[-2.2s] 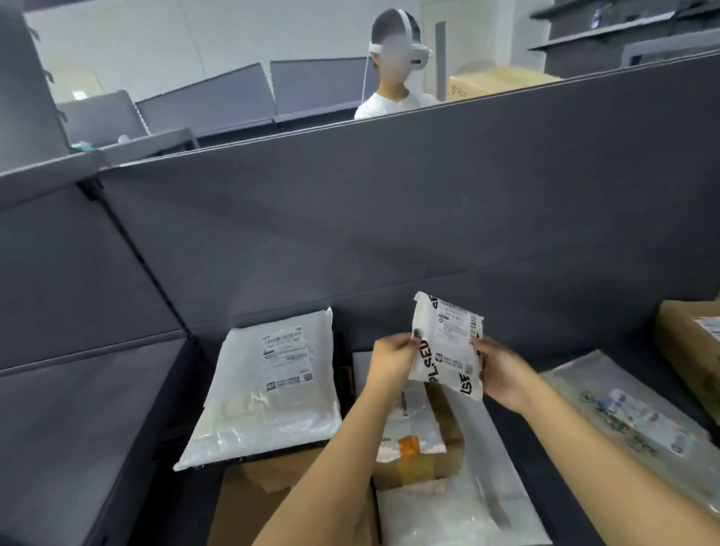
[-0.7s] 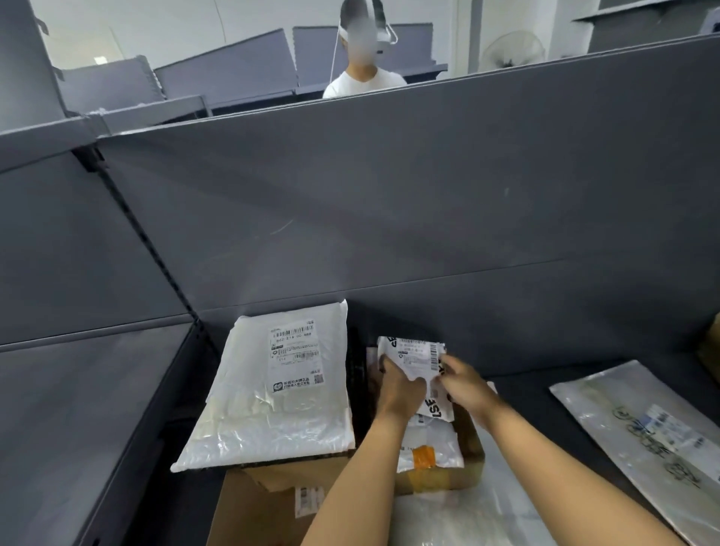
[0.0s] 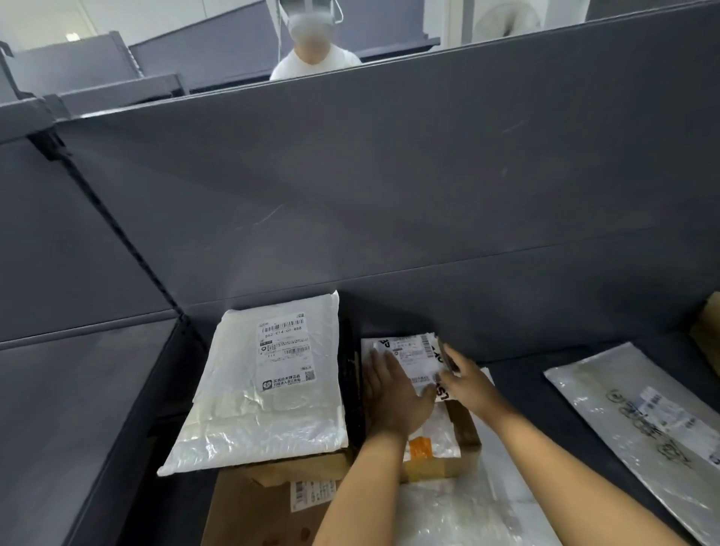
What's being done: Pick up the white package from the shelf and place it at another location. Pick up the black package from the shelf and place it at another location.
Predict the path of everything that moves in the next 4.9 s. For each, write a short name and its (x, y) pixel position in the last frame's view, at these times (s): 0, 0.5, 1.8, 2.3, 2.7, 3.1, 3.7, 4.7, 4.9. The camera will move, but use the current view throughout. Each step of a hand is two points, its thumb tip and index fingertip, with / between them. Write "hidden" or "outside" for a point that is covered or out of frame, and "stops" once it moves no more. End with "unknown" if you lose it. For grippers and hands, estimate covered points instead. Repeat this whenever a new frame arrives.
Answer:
small white package with black lettering: (412, 362) (404, 367) (412, 348) stops
black package with white label: hidden outside outside outside outside outside outside outside (707, 329)
left hand: (433, 379)/(383, 344) (472, 395)/(437, 351) outside outside outside outside outside/(708, 420) outside (682, 365)/(694, 359)
right hand: (437, 371)/(434, 346) (491, 394)/(503, 371) outside outside outside outside outside outside outside

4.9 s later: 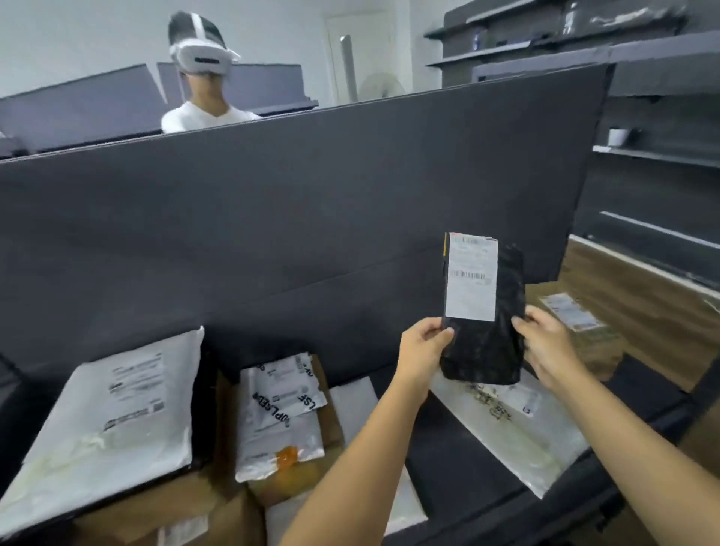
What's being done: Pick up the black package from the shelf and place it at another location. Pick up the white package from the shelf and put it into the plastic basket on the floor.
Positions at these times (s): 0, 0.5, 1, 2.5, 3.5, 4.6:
black package with white label: (483, 308) (303, 368) (270, 386) stops
white bubble mailer with handwriting: hidden hidden hidden (499, 404) (503, 433) (273, 254)
left hand: (449, 335)/(457, 329) (274, 376)/(258, 363) (280, 391)/(255, 383) (466, 378)/(426, 354) (453, 381)/(428, 395) (155, 273)/(151, 290)
right hand: (510, 319)/(501, 310) (319, 361)/(324, 349) (285, 387)/(289, 369) (561, 439)/(587, 447) (566, 460)/(575, 452) (351, 250)/(345, 237)

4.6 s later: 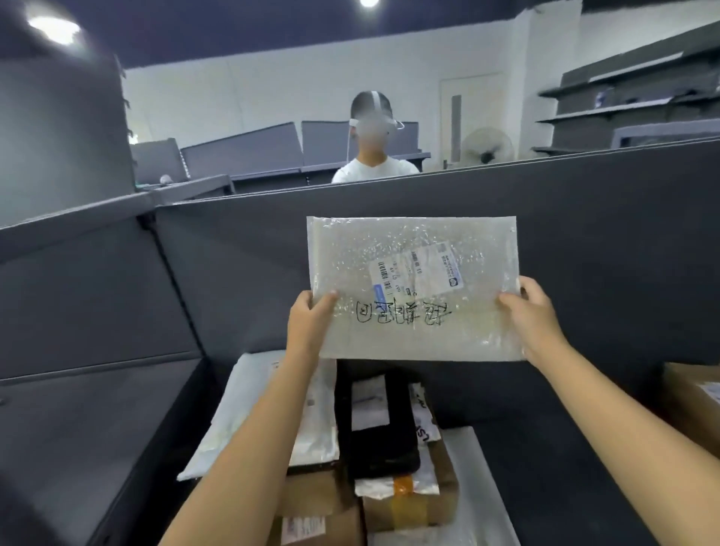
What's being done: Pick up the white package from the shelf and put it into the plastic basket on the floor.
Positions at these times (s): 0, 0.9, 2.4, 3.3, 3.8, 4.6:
white bubble mailer with handwriting: (415, 288) (396, 310) (458, 364) outside outside outside
left hand: (333, 291)/(329, 304) (309, 305)/(297, 328) (376, 343)/(368, 361) (627, 522)/(628, 505) outside outside
right hand: (499, 294)/(496, 282) (491, 297)/(485, 295) (564, 367)/(555, 362) outside outside outside

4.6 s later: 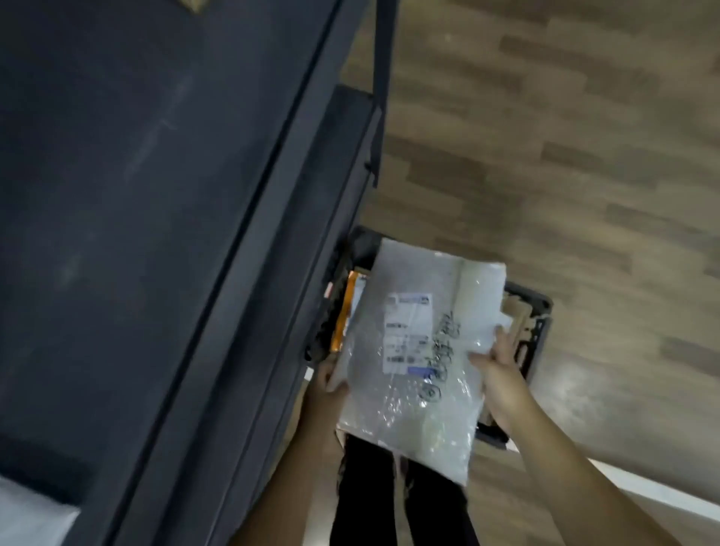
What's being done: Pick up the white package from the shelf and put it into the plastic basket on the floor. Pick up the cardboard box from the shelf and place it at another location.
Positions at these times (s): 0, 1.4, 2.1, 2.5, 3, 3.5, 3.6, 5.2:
white bubble mailer with handwriting: (419, 352) (386, 313) (380, 309) (380, 309) (380, 309) (380, 309) (380, 309) hidden
cardboard box with green print: (193, 4) (193, 4) (193, 4) (193, 4) (193, 4) (193, 4) (193, 4) (119, 61)
left hand: (343, 385)/(338, 369) (373, 354)/(340, 319) (392, 326)/(344, 286) (350, 370)/(299, 313) outside outside outside outside
right hand: (466, 355)/(486, 324) (382, 329)/(412, 309) (398, 318)/(431, 285) (379, 337)/(417, 261) (366, 212)/outside (182, 82)/outside (145, 65)/outside outside

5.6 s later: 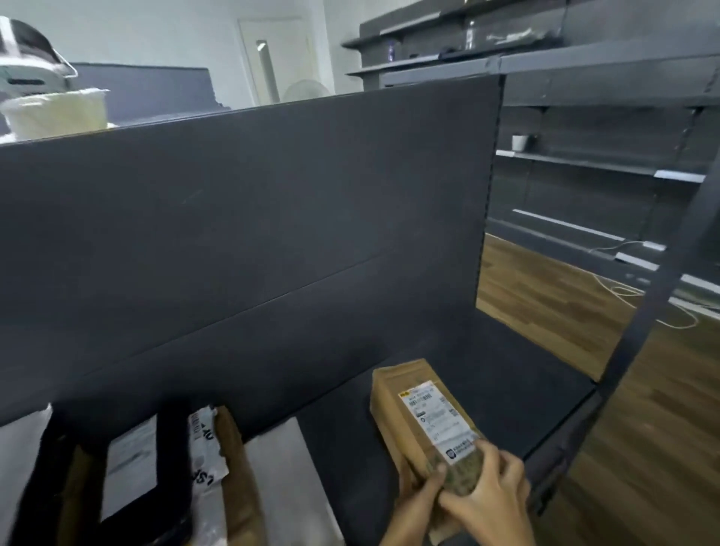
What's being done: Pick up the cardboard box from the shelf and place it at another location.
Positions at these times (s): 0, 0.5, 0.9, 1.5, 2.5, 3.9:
cardboard box with green print: (411, 382) (354, 383) (286, 384) (282, 377) (303, 378) (343, 459)

